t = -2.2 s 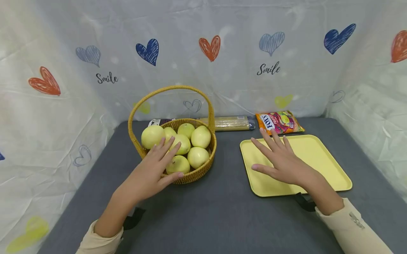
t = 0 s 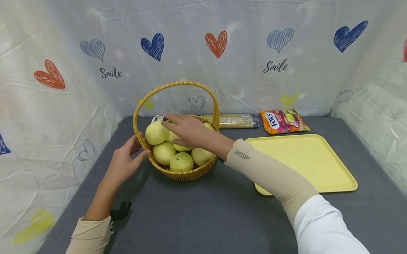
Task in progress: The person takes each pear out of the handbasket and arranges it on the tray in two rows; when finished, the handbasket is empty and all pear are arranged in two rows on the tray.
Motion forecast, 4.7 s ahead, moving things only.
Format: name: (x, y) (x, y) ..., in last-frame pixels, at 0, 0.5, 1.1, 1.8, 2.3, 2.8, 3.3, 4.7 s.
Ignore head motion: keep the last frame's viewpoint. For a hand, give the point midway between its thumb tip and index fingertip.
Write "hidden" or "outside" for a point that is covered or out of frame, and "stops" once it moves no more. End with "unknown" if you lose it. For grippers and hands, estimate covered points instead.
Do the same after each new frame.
pale green pear: (156, 133) (156, 133) (155, 134) (159, 137) (168, 137) (193, 132) (220, 134) (254, 139)
right hand: (166, 134) (153, 134) (153, 135) (155, 138) (162, 137) (188, 130) (217, 131) (251, 136)

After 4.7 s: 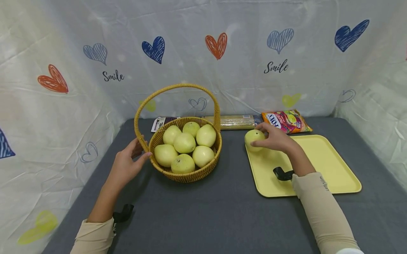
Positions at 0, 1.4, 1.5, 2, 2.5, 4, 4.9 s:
pale green pear: (184, 143) (184, 143) (184, 143) (182, 144) (183, 142) (188, 133) (204, 138)
right hand: (252, 137) (200, 143) (193, 144) (182, 144) (182, 143) (187, 126) (204, 130)

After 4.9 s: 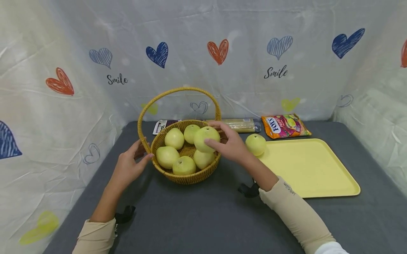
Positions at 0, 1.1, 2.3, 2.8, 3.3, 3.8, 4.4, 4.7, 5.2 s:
pale green pear: (207, 139) (260, 125) (277, 142) stops
right hand: (205, 132) (261, 119) (276, 135) (274, 138) (274, 137) (264, 129) (206, 133) (199, 133) (197, 134)

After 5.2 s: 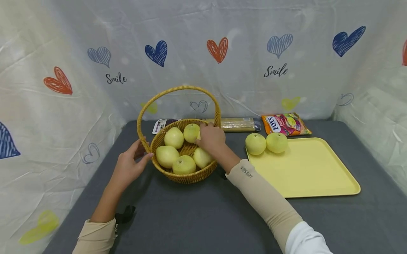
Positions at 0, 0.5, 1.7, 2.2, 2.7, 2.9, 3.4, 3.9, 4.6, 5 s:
pale green pear: (200, 137) (200, 136) (204, 135) (217, 136) (237, 134) (246, 132) (274, 130) (292, 128) (301, 135) (299, 139)
right hand: (197, 134) (197, 134) (200, 134) (214, 136) (236, 134) (246, 133) (273, 129) (292, 126) (301, 132) (299, 138)

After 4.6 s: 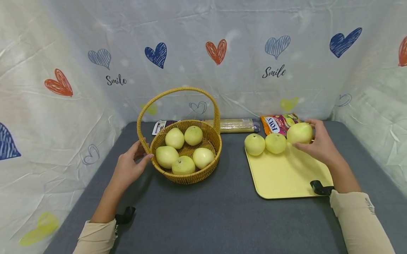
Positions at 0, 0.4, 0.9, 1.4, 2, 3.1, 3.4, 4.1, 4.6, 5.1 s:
pale green pear: (203, 158) (203, 158) (203, 158) (203, 158) (203, 158) (203, 158) (203, 158) (201, 157) (199, 153) (200, 148)
right hand: (300, 132) (297, 138) (296, 139) (296, 138) (277, 132) (196, 147) (192, 153) (194, 157) (193, 152) (195, 146)

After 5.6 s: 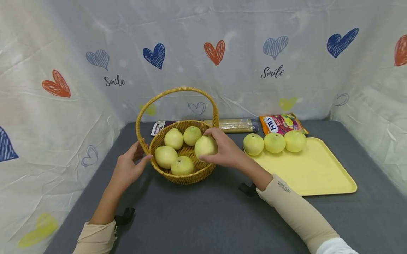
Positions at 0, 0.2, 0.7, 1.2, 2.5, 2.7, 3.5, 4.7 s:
pale green pear: (205, 147) (208, 146) (227, 143) (257, 132) (323, 125) (324, 129) (318, 140) (310, 134)
right hand: (200, 147) (204, 145) (224, 143) (257, 129) (322, 120) (325, 124) (318, 137) (296, 128)

